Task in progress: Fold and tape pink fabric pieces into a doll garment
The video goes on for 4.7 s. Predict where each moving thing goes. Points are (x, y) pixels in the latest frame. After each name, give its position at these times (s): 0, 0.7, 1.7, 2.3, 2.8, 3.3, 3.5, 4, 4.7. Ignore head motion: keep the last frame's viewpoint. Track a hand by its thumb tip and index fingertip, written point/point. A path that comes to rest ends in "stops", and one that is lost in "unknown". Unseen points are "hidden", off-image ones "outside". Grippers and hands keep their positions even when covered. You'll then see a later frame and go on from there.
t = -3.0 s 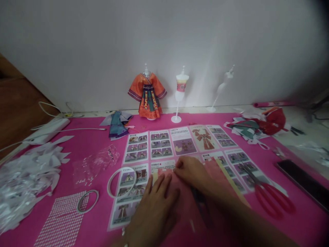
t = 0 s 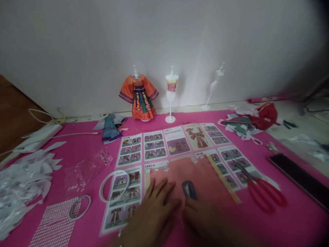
pink fabric piece with yellow edges: (188, 191) (188, 191) (188, 191) (188, 191) (189, 196) (192, 200) (191, 201) (187, 203) (187, 203)
left hand: (167, 216)/(182, 202) (169, 219)/(182, 199) (178, 214)/(182, 207) (179, 214)/(180, 208) (186, 211)/(191, 197) (191, 224)/(195, 205) (192, 215)/(189, 189) (191, 210)/(187, 187) (196, 213)/(188, 188)

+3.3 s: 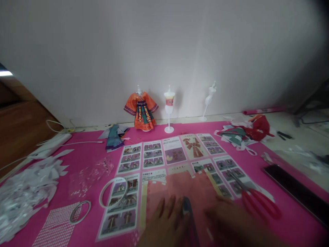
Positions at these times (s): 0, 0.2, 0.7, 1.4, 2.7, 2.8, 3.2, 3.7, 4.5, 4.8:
left hand: (185, 234)/(190, 215) (186, 224)/(185, 198) (186, 220)/(183, 196) (190, 223)/(184, 197) (188, 224)/(184, 198) (189, 224)/(184, 198) (189, 227)/(184, 197) (184, 228)/(183, 197) (184, 228)/(183, 197) (179, 221)/(183, 197)
right hand: (215, 226)/(214, 232) (203, 198)/(199, 202) (170, 176)/(170, 179) (170, 174)/(169, 177) (169, 173)/(169, 177) (169, 173)/(169, 176) (170, 173)/(166, 173) (167, 175)/(166, 174) (169, 182)/(167, 176) (169, 179)/(167, 176)

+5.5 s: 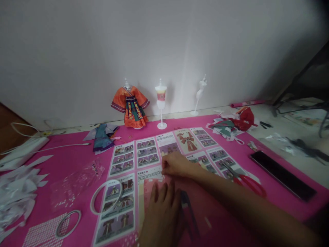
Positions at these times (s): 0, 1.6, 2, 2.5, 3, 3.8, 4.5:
left hand: (180, 216)/(181, 192) (195, 230)/(202, 204) (199, 229)/(203, 207) (196, 226)/(200, 212) (193, 222)/(196, 208) stops

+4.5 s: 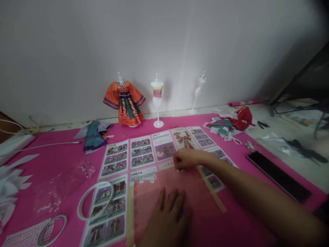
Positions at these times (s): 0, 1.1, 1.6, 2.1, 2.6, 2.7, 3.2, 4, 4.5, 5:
left hand: (191, 228)/(191, 212) (188, 226)/(190, 211) (187, 225)/(190, 210) (188, 224)/(190, 209) (187, 224)/(189, 209) (188, 223)/(189, 209) (189, 225)/(190, 212) (190, 223)/(190, 210) (192, 223)/(191, 211) (191, 220)/(189, 210)
right hand: (179, 168)/(178, 169) (180, 167)/(178, 169) (179, 167)/(178, 169) (179, 167)/(176, 166) (179, 165)/(177, 164) (179, 168)/(178, 166) (179, 171)/(179, 168) (178, 170)/(180, 168) (179, 170)/(182, 169) (196, 183)/(190, 186)

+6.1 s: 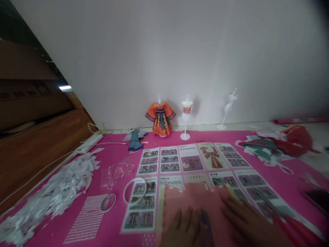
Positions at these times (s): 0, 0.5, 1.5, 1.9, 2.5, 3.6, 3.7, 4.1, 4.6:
pink fabric piece with yellow edges: (204, 221) (204, 220) (200, 211) stops
left hand: (203, 241)/(206, 227) (191, 218)/(187, 203) (179, 208)/(179, 198) (169, 196)/(171, 195) (169, 198)/(171, 198) (181, 206)/(180, 203) (181, 206)/(180, 203) (182, 207)/(181, 202) (186, 211)/(185, 203)
right hand: (239, 224)/(220, 210) (216, 213)/(203, 208) (191, 207)/(186, 206) (192, 203)/(186, 196) (195, 202)/(187, 198) (194, 204)/(185, 197) (198, 203)/(186, 195) (201, 203)/(186, 193) (200, 200)/(193, 196)

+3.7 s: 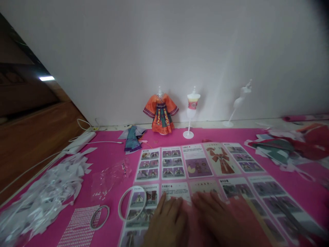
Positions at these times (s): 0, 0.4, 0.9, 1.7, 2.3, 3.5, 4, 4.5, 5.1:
left hand: (188, 222)/(186, 217) (189, 224)/(187, 217) (194, 229)/(192, 218) (182, 216)/(183, 211) (190, 224)/(190, 213) (194, 237)/(194, 217) (194, 235)/(193, 217) (193, 235)/(193, 218) (188, 229)/(184, 206)
right hand: (209, 220)/(194, 208) (211, 218)/(193, 205) (211, 215)/(202, 209) (226, 207)/(224, 211) (219, 210)/(209, 201) (235, 220)/(225, 204) (244, 213)/(240, 194) (244, 225)/(236, 200) (247, 230)/(236, 199)

